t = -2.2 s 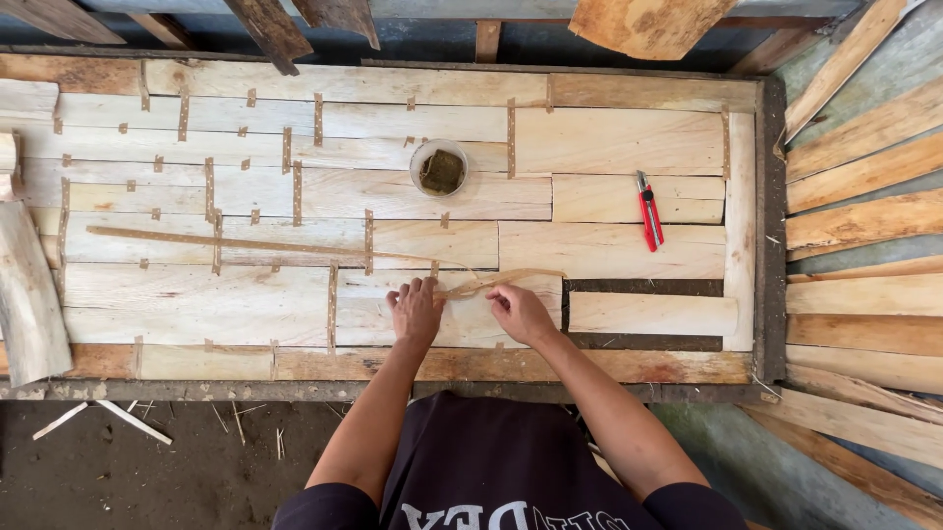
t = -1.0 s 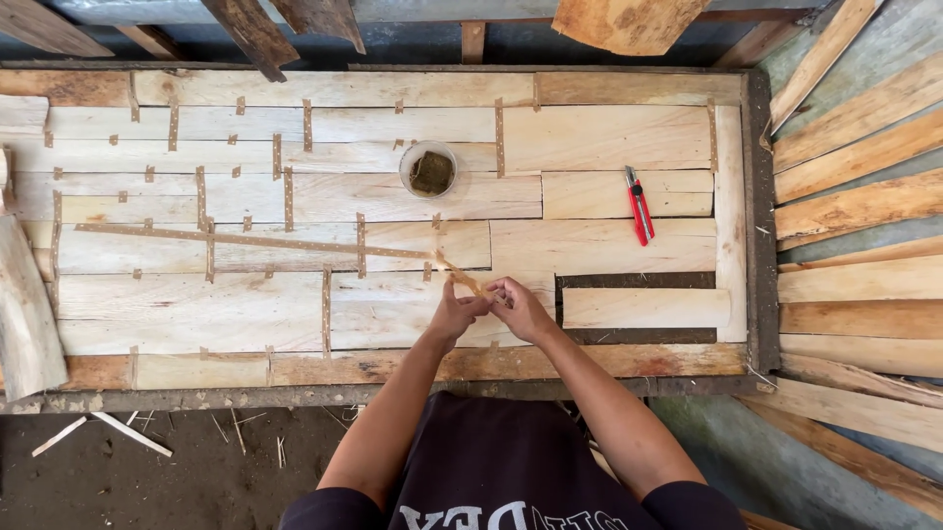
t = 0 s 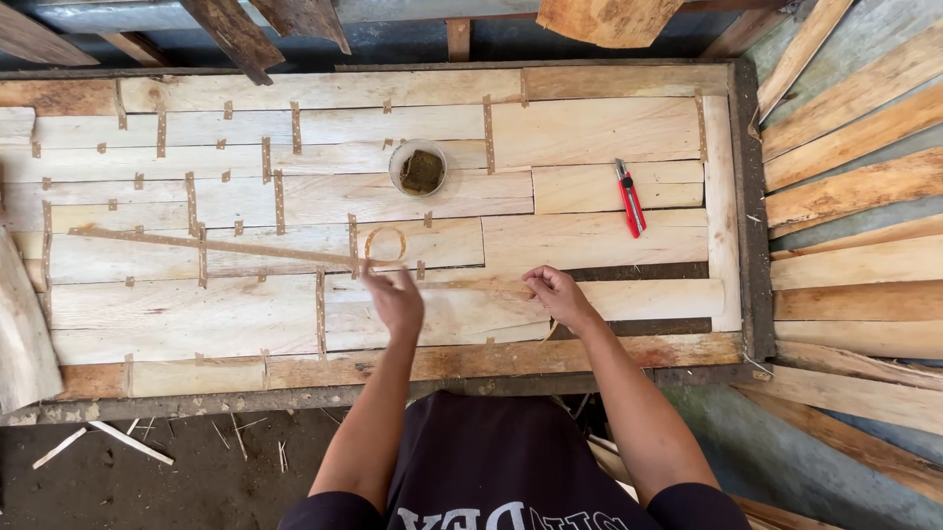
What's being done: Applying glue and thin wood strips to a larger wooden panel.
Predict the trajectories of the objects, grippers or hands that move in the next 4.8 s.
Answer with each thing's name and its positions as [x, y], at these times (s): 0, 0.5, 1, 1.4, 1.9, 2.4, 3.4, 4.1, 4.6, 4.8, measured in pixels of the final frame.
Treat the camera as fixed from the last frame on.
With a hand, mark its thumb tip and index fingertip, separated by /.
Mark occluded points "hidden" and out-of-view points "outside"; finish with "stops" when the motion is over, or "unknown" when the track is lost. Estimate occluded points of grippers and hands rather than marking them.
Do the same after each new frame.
long brown veneer tape strip: [312, 256] [312, 258] [303, 260] [294, 258] [284, 249] stops
short brown veneer tape piece: hidden hidden hidden hidden [470, 309] [434, 260] [411, 183] [412, 203] [405, 218] [403, 222]
clear plastic cup with sponge: [418, 168] [418, 168] [418, 168] [418, 168] [418, 168] [418, 168] [414, 172] [415, 178] [412, 184] [408, 185]
left hand: [407, 269]/[370, 261] [489, 291]/[485, 292] [464, 297]/[462, 298] [438, 283]/[438, 284] [429, 262]/[425, 245] [433, 261]/[442, 270] [411, 185]/[409, 210] [411, 195]/[409, 224] [397, 246]/[395, 271] [392, 252]/[393, 278]
right hand: [529, 278]/[524, 280] [527, 279]/[521, 282] [474, 297]/[476, 294] [462, 285]/[460, 289] [464, 254]/[460, 253] [447, 236]/[452, 230] [408, 179]/[438, 158] [412, 179]/[436, 166] [410, 173]/[431, 169] [408, 179]/[429, 173]

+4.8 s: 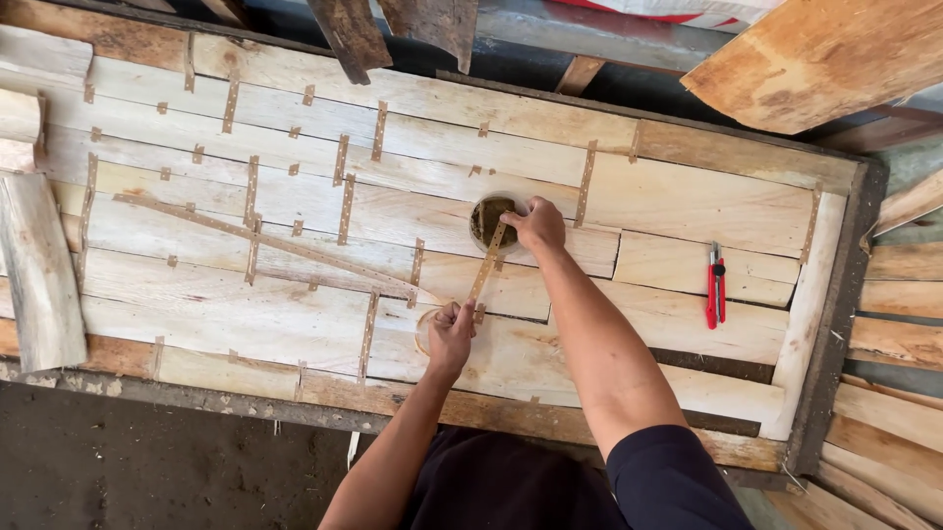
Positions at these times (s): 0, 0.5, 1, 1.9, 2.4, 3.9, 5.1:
short brown veneer tape piece: [486, 265] [487, 266] [503, 265] [512, 274] [592, 321] [616, 315] [622, 311]
left hand: [470, 299]/[465, 328] [468, 305]/[463, 331] [487, 314]/[481, 340] [495, 325]/[490, 349] [571, 378]/[561, 392] [609, 265]/[615, 231] [603, 265]/[629, 238]
right hand: [500, 217]/[522, 213] [503, 216]/[515, 217] [512, 207]/[528, 202] [524, 225]/[528, 225] [615, 259]/[617, 261] [644, 261]/[649, 261] [645, 259]/[650, 260]

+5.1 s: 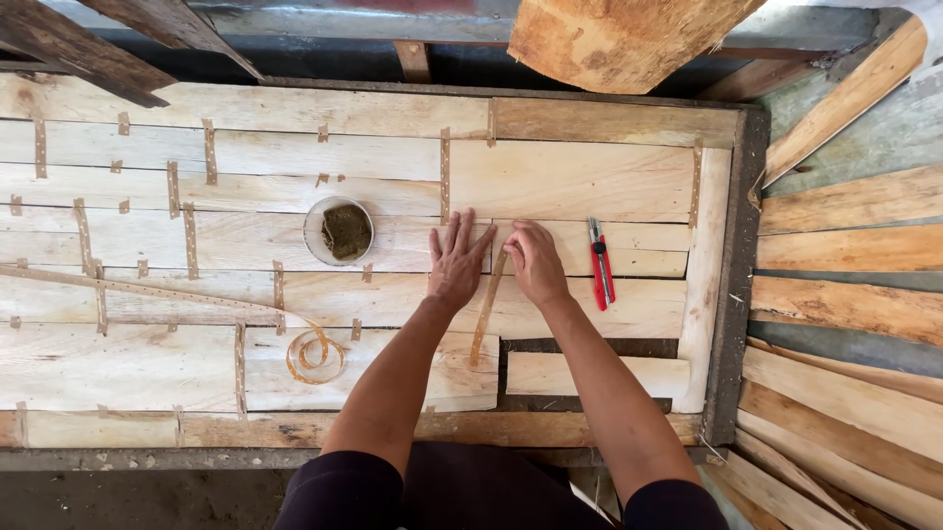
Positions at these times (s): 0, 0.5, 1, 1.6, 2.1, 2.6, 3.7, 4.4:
short brown veneer tape piece: [488, 305] [488, 303] [485, 301] [485, 301] [494, 285] stops
right hand: [505, 246]/[510, 246] [507, 248]/[513, 247] [506, 247]/[510, 245] [497, 252]/[501, 255] [495, 221]/[501, 219] [492, 215]/[499, 218] [493, 211]/[514, 213] [503, 213]/[515, 215]

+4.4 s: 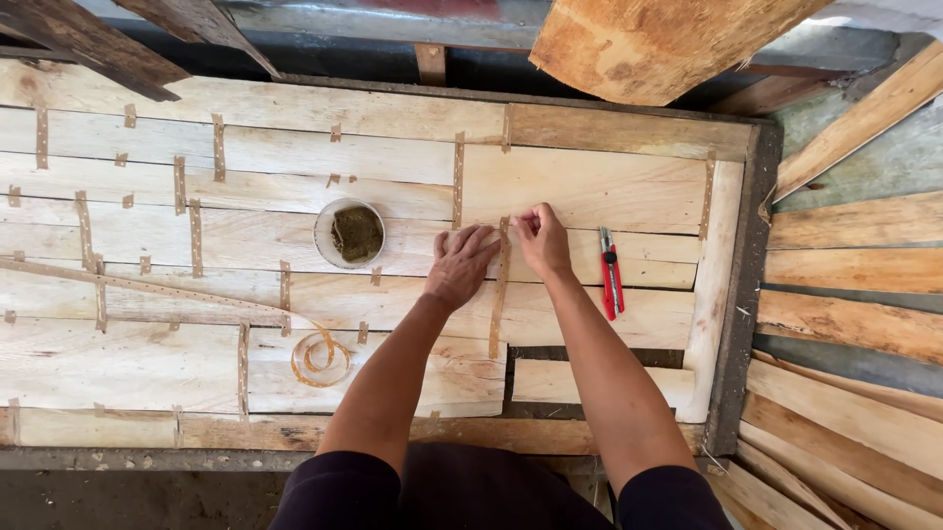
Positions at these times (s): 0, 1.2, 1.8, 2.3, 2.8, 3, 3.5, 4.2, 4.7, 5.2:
left hand: [483, 265]/[500, 241] [482, 294]/[478, 285] [491, 360]/[488, 352] [490, 361]/[486, 357] [494, 364]/[491, 360] [497, 363]/[493, 360] [497, 363]/[491, 360] [500, 361]/[493, 360] [480, 307]/[484, 299] [493, 280]/[484, 238]
right hand: [513, 218]/[524, 221] [504, 217]/[525, 231] [503, 225]/[523, 231] [529, 252]/[539, 244] [518, 265]/[539, 230] [519, 266]/[522, 240] [503, 229]/[520, 248] [493, 228]/[523, 250] stops

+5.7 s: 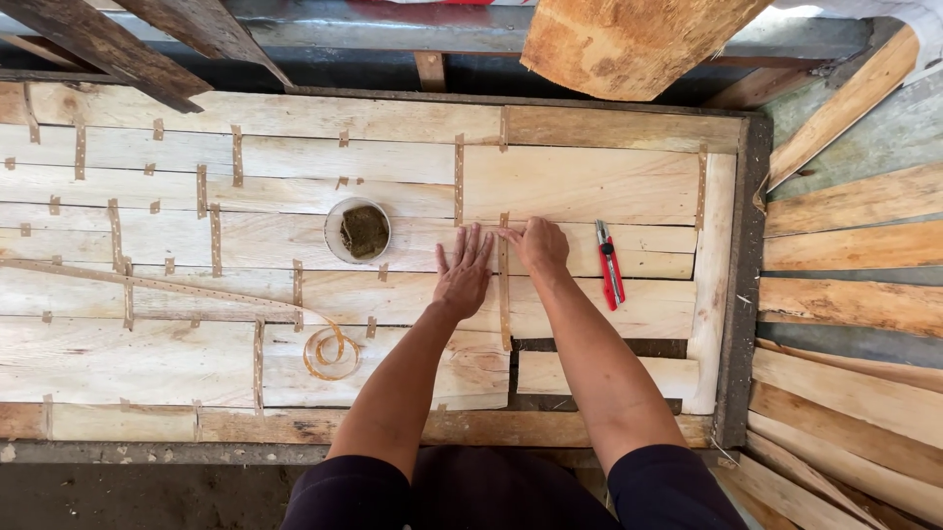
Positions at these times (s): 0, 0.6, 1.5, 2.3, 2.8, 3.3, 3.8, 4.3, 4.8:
left hand: [489, 269]/[491, 234] [487, 270]/[498, 235] [492, 274]/[503, 240] [494, 281]/[507, 252] [495, 279]/[489, 233] [496, 279]/[489, 232] [478, 274]/[486, 235] [435, 293]/[442, 267] [450, 301]/[448, 274]
right hand: [496, 233]/[528, 244] [498, 234]/[525, 241] [499, 236]/[523, 240] [497, 235]/[523, 238] [493, 247]/[524, 241] [496, 267]/[523, 240] [520, 302]/[522, 278] [517, 346]/[518, 300] [519, 344]/[517, 299]

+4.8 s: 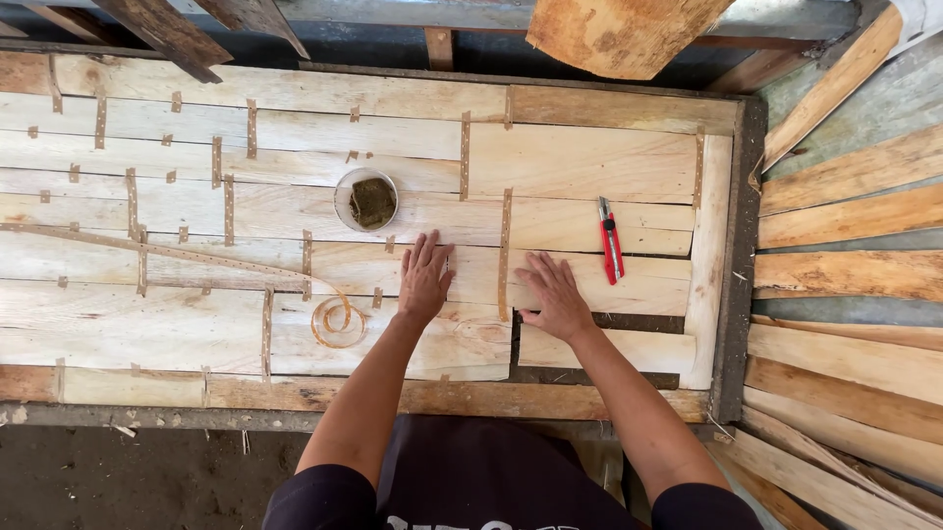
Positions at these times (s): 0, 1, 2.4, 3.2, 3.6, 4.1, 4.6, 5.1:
left hand: [452, 272]/[450, 246] [439, 269]/[444, 241] [474, 275]/[493, 237] [471, 273]/[494, 237] [473, 274]/[494, 233] [467, 276]/[503, 235] stops
right hand: [520, 314]/[518, 270] [520, 314]/[516, 271] [512, 233]/[522, 235] [499, 263]/[527, 234] [494, 255]/[527, 233] [503, 256]/[527, 237] [499, 220]/[536, 223] [499, 210]/[535, 226]

